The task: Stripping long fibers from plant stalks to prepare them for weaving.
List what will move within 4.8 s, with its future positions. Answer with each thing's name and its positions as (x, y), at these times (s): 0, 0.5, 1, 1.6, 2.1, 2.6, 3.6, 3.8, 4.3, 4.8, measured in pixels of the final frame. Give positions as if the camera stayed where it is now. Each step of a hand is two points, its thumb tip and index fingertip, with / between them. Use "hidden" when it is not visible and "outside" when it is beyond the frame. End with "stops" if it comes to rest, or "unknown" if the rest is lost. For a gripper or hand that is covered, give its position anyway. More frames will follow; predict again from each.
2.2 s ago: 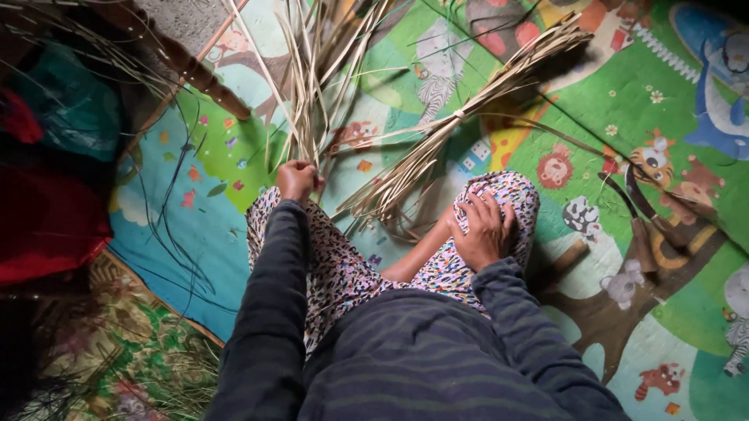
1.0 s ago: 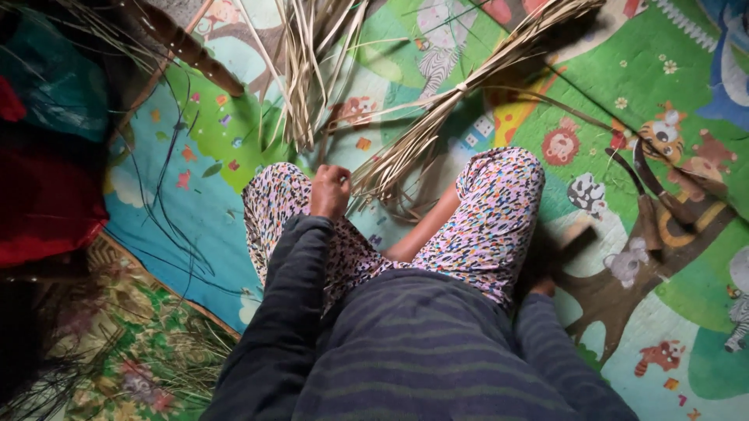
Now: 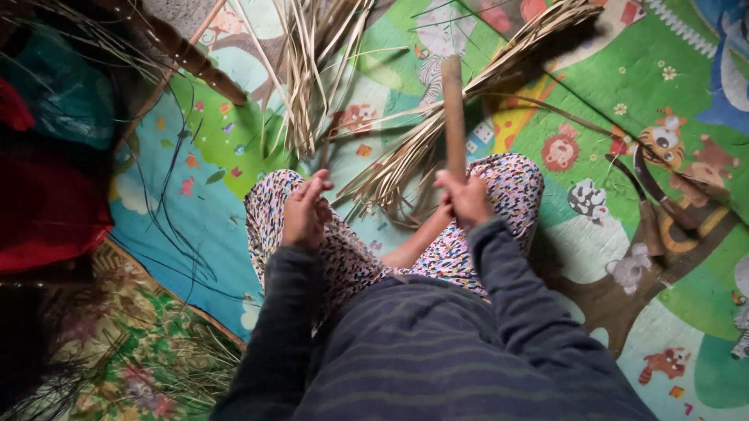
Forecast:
flat wooden scraping stick: (454, 131) (480, 145) (513, 133) (561, 125) (522, 121) (484, 147) (502, 96) (515, 94) (500, 98) (486, 97)
long pale plant strip: (324, 158) (354, 213) (399, 216) (437, 200) (447, 178) (420, 214) (448, 221) (445, 217) (447, 215) (436, 215)
left hand: (319, 184)/(324, 174) (321, 261)/(326, 257) (302, 310)/(310, 303) (301, 266)/(282, 226) (432, 187)/(432, 189) (331, 111)/(339, 122) (447, 176)/(445, 175) (442, 174)/(441, 173) (441, 174)/(440, 172) (429, 165)/(432, 163)
right hand: (442, 174)/(440, 184) (460, 149)/(450, 158) (474, 147)/(468, 145) (500, 139)/(494, 153) (462, 156)/(459, 164) (422, 207)/(430, 203) (458, 146)/(455, 156) (459, 144)/(457, 159) (451, 146)/(448, 157) (447, 136)/(438, 145)

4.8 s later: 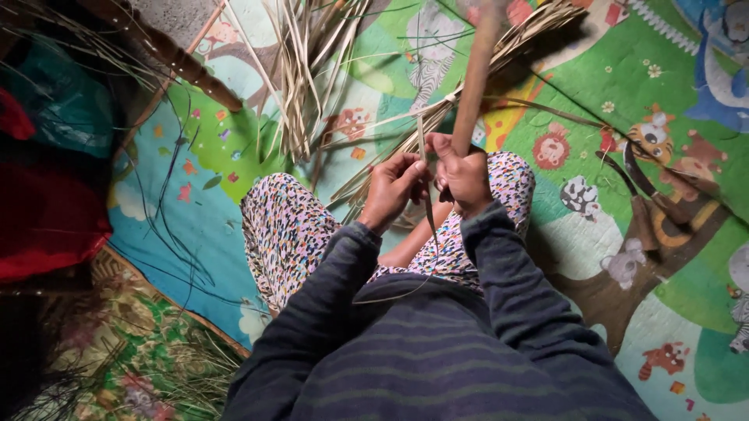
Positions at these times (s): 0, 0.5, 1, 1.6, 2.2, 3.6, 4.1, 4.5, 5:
flat wooden scraping stick: (473, 94) (487, 94) (536, 115) (556, 118) (605, 122) (691, 106) (384, 168) (440, 133) (528, 100)
long pale plant strip: (429, 213) (432, 211) (418, 174) (457, 235) (456, 168) (478, 142) (478, 191) (503, 179) (504, 191)
left hand: (421, 164)/(425, 161) (420, 160)/(424, 160) (371, 117)/(376, 119) (476, 178)/(474, 177) (403, 203)/(404, 205) (373, 220)/(376, 232) (412, 229)/(405, 232) (417, 247)/(409, 254) (390, 261)/(387, 277)
right hand: (438, 134)/(429, 143) (441, 142)/(435, 147) (483, 167)/(488, 180) (481, 158)/(480, 171) (532, 181)/(529, 173) (651, 120)/(630, 136) (398, 204)/(413, 219) (445, 180)/(460, 188) (515, 146)/(530, 161)

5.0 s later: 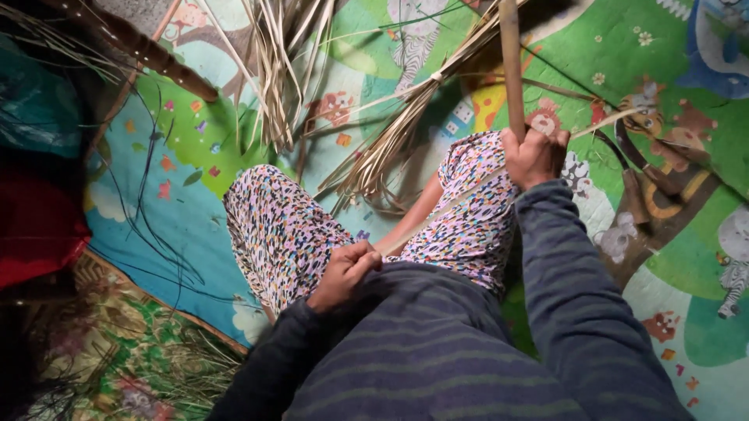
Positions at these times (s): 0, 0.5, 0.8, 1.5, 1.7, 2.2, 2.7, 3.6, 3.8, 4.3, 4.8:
flat wooden scraping stick: (514, 82) (606, 94) (381, 173) (518, 92) (547, 86) (525, 147) (495, 169) (636, 136) (712, 144) (402, 157) (445, 110)
long pale plant strip: (491, 178) (485, 179) (490, 173) (476, 195) (476, 211) (485, 206) (505, 197) (502, 211) (494, 214) (514, 218) (437, 198)
left hand: (378, 254)/(377, 270) (383, 240)/(379, 254) (396, 242)/(387, 247) (364, 284)/(357, 296) (359, 280)/(352, 293) (362, 273)/(355, 283) (359, 273)/(352, 278) (351, 272)/(346, 274) (335, 267)/(329, 271) (402, 234)/(394, 241) (412, 303)/(392, 309)
right hand: (502, 130)/(518, 145) (544, 143)/(515, 160) (391, 219)/(400, 230) (495, 141)/(513, 154) (527, 137)/(532, 133) (508, 193)/(510, 184) (480, 219)/(491, 200) (615, 163)/(606, 172) (698, 154)/(710, 149) (407, 215)/(396, 224) (431, 158)/(435, 183)

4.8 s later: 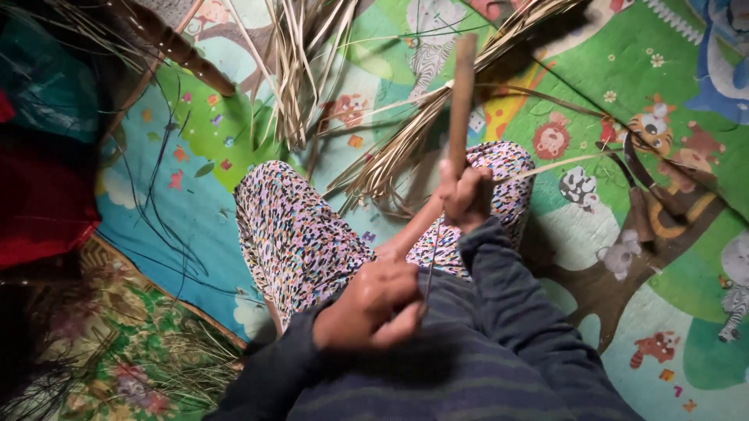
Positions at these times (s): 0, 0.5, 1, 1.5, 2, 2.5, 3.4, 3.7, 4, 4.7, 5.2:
flat wooden scraping stick: (461, 117) (483, 111) (407, 135) (501, 91) (573, 89) (426, 171) (402, 169) (424, 147) (483, 108) (599, 92) (603, 93)
long pale plant strip: (451, 205) (459, 196) (356, 237) (404, 279) (404, 246) (397, 247) (377, 241) (383, 240) (405, 261) (410, 300) (403, 296)
left hand: (424, 307)/(403, 311) (273, 223)/(297, 202) (414, 220)/(408, 227) (399, 288)/(399, 292) (407, 250)/(406, 252) (415, 245)/(415, 246) (416, 237)/(413, 241) (420, 240)/(415, 246) (417, 266)/(415, 267) (408, 306)/(403, 309) (400, 307)/(395, 309)
right hand: (445, 164)/(447, 189) (472, 160)/(478, 170) (407, 176)/(425, 189) (488, 135)/(503, 148) (548, 131)/(554, 134) (437, 209)/(449, 209) (417, 209)/(425, 213) (421, 185)/(436, 196) (473, 147)/(484, 154) (565, 136)/(571, 151) (569, 136)/(580, 155)

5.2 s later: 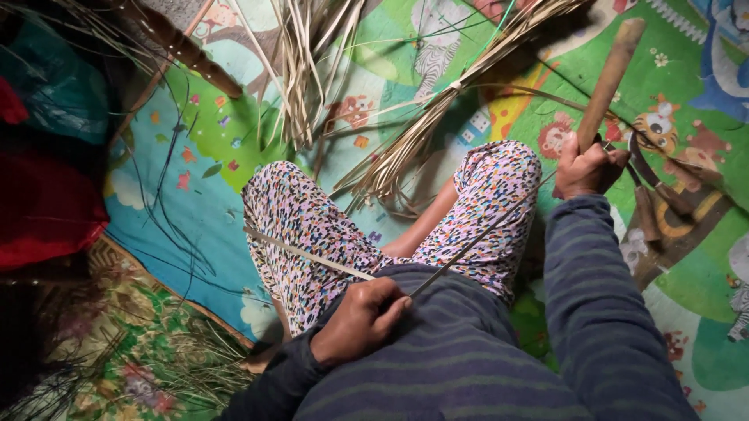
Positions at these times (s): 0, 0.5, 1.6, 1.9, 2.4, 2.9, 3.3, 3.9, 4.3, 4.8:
flat wooden scraping stick: (605, 94) (424, 160) (583, 82) (614, 77) (443, 156) (453, 168) (429, 167) (499, 170) (462, 191) (439, 214)
long pale plant strip: (407, 296) (378, 243) (393, 293) (351, 286) (362, 177) (364, 191) (361, 160) (389, 199) (396, 287) (363, 178)
left hand: (404, 306)/(399, 308) (412, 245)/(407, 250) (390, 301)/(388, 306) (375, 306)/(374, 311) (347, 172)/(348, 177) (346, 139)/(346, 124) (359, 144)/(361, 158) (304, 143)/(307, 140) (363, 182)/(370, 174) (338, 138)/(343, 140)
right hand: (571, 137)/(583, 155) (423, 205)/(426, 209) (551, 124)/(563, 136) (584, 115)/(589, 134) (419, 195)/(420, 209) (421, 225)/(418, 242) (407, 206)/(396, 220) (460, 207)/(459, 215) (430, 226)/(432, 220) (421, 248)/(427, 264)

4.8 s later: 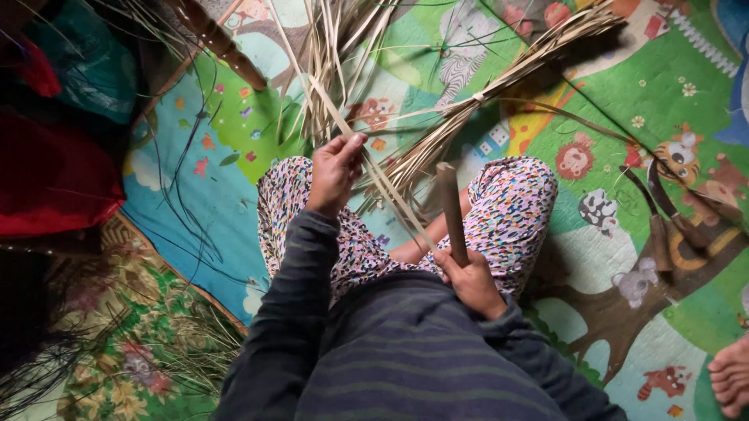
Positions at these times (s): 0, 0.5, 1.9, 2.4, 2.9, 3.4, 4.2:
flat wooden scraping stick: (453, 220) (454, 248) (489, 213) (453, 185) (597, 178) (566, 204) (460, 191)
long pale plant strip: (380, 178) (373, 176) (398, 170) (420, 237) (445, 203) (296, 75) hidden
left hand: (359, 137)/(364, 139) (344, 121)/(350, 127) (342, 134)/(344, 128) (422, 232)/(425, 243) (367, 224)/(367, 238) (309, 107)/(310, 117) (365, 173)/(365, 173)
right hand: (433, 253)/(437, 269) (439, 273)/(441, 285) (444, 241)/(452, 239) (431, 209)/(431, 211) (567, 164)/(556, 166) (557, 192)/(552, 191) (458, 209)/(467, 172)

